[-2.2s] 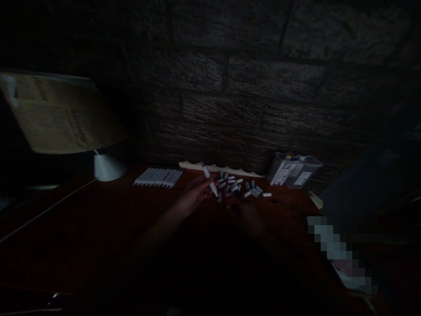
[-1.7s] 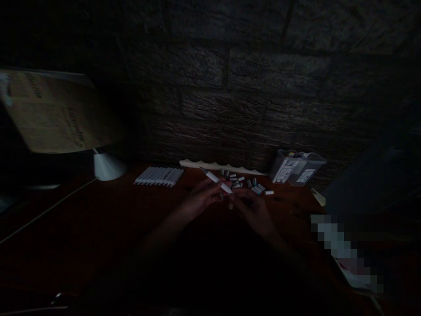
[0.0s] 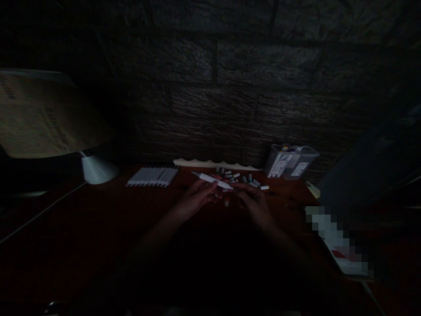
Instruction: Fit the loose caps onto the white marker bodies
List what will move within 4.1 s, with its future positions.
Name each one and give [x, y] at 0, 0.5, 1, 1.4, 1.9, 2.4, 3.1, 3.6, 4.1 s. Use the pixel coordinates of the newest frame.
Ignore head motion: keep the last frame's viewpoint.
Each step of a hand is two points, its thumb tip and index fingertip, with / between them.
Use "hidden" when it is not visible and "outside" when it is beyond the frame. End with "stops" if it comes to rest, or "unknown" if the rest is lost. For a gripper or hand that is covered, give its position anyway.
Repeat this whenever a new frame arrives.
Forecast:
white dual-tip marker body: [214, 181] [215, 183] [216, 183] [219, 190] [219, 190] [219, 190] [219, 190] [219, 191] [230, 199]
left hand: [217, 184]/[220, 179] [218, 185]/[222, 181] [219, 185]/[222, 182] [223, 189]/[226, 189] [223, 190]/[227, 189] [224, 190]/[227, 189] [224, 190]/[227, 189] [225, 191]/[229, 190] [228, 204]/[232, 200]
right hand: [234, 190]/[230, 186] [233, 191]/[229, 190] [232, 192]/[229, 191] [226, 199]/[222, 200] [225, 199]/[222, 201] [225, 199]/[222, 201] [225, 200]/[221, 202] [225, 202]/[220, 204] [221, 218]/[215, 213]

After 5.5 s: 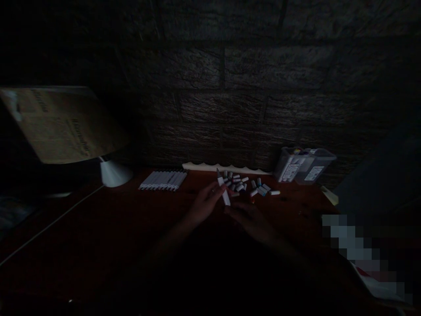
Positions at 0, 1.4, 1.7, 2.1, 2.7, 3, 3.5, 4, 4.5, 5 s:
white dual-tip marker body: [223, 189] [223, 190] [223, 191] [222, 189] [223, 190] [223, 192] [223, 191] [224, 194] [225, 197] [227, 198]
left hand: [226, 184]/[231, 189] [225, 184]/[225, 190] [225, 185]/[226, 189] [225, 185]/[224, 190] [225, 185]/[223, 191] [225, 186]/[223, 191] [226, 186]/[223, 191] [226, 188]/[223, 196] [229, 191]/[227, 198] [231, 192]/[229, 197]
right hand: [226, 207]/[227, 215] [225, 207]/[224, 214] [225, 209]/[224, 217] [226, 209]/[223, 214] [225, 209]/[224, 216] [226, 209]/[224, 217] [225, 210]/[224, 217] [224, 212]/[223, 219] [223, 215]/[221, 222] [223, 217]/[221, 221]

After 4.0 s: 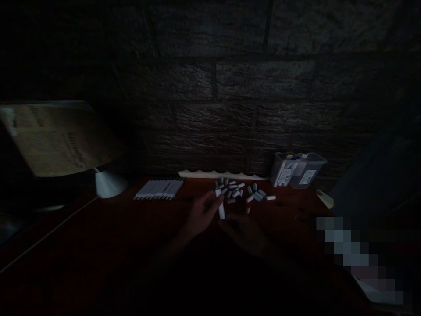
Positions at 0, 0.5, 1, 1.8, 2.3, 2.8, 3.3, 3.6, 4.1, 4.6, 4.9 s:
left hand: [222, 197]/[219, 205] [225, 200]/[223, 207] [226, 201]/[226, 206] [226, 199]/[230, 204] [228, 201]/[233, 204] [226, 199]/[233, 202] [225, 198]/[231, 204] [221, 194]/[223, 200] stops
right hand: [220, 222]/[220, 229] [219, 225]/[218, 232] [220, 227]/[217, 231] [219, 226]/[218, 230] [219, 227]/[215, 228] [220, 227]/[215, 226] [222, 225]/[218, 225] [222, 228]/[221, 232] [223, 230]/[222, 233] stops

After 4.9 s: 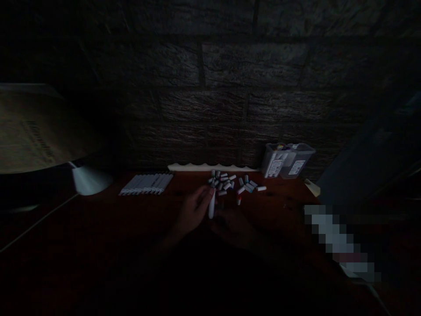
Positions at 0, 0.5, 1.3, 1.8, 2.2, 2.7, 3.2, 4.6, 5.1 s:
white dual-tip marker body: [212, 202] [215, 204] [215, 198] [217, 199] [213, 197] [210, 198] [211, 199] [203, 190] [209, 196]
left hand: [213, 191]/[216, 194] [219, 197]/[221, 200] [220, 196]/[224, 198] [221, 198]/[226, 200] [216, 193]/[220, 198] [209, 187]/[214, 190] [209, 188]/[212, 192] [199, 183]/[205, 181] [209, 185]/[211, 188]
right hand: [213, 225]/[211, 226] [212, 225]/[208, 226] [212, 223]/[208, 222] [212, 224]/[206, 220] [214, 222]/[213, 221] [213, 219]/[215, 221] [211, 215]/[215, 221] [215, 206]/[215, 198] [219, 203]/[214, 204]

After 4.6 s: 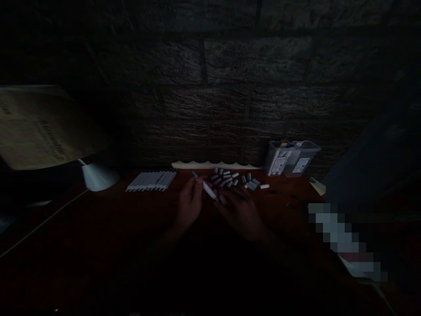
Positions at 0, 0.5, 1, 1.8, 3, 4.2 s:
white dual-tip marker body: [206, 187] [211, 193] [207, 189] [211, 196] [213, 196] [255, 184]
white marker cap: hidden hidden hidden [226, 187] [221, 187] [213, 187]
left hand: [202, 180]/[207, 178] [211, 182]/[213, 185] [205, 177]/[206, 182] [211, 183]/[215, 184] [215, 187]/[218, 185] [214, 182]/[218, 184]
right hand: [218, 203]/[218, 195] [221, 200]/[217, 200] [225, 199]/[222, 194] [231, 192]/[227, 188] [212, 214]/[216, 204] [238, 183]/[235, 186]

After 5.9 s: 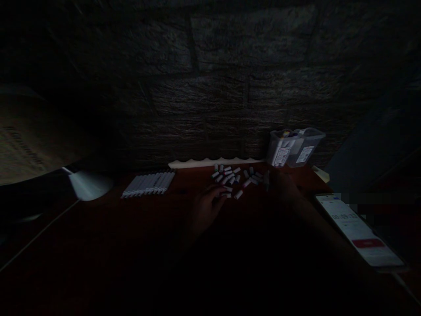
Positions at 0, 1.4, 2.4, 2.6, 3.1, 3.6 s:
white dual-tip marker body: [268, 180] [266, 177] [260, 184] [263, 183] [268, 182] [264, 173]
white marker cap: [228, 190] [232, 199] [226, 197] [226, 197] [230, 201] [228, 198]
left hand: [226, 196]/[229, 191] [234, 205]/[234, 196] [232, 201]/[229, 196] [232, 201]/[228, 196] [235, 204]/[230, 201] [234, 202]/[230, 199]
right hand: [267, 181]/[263, 176] [244, 182]/[244, 183] [235, 187]/[239, 187] [241, 183]/[242, 183] stops

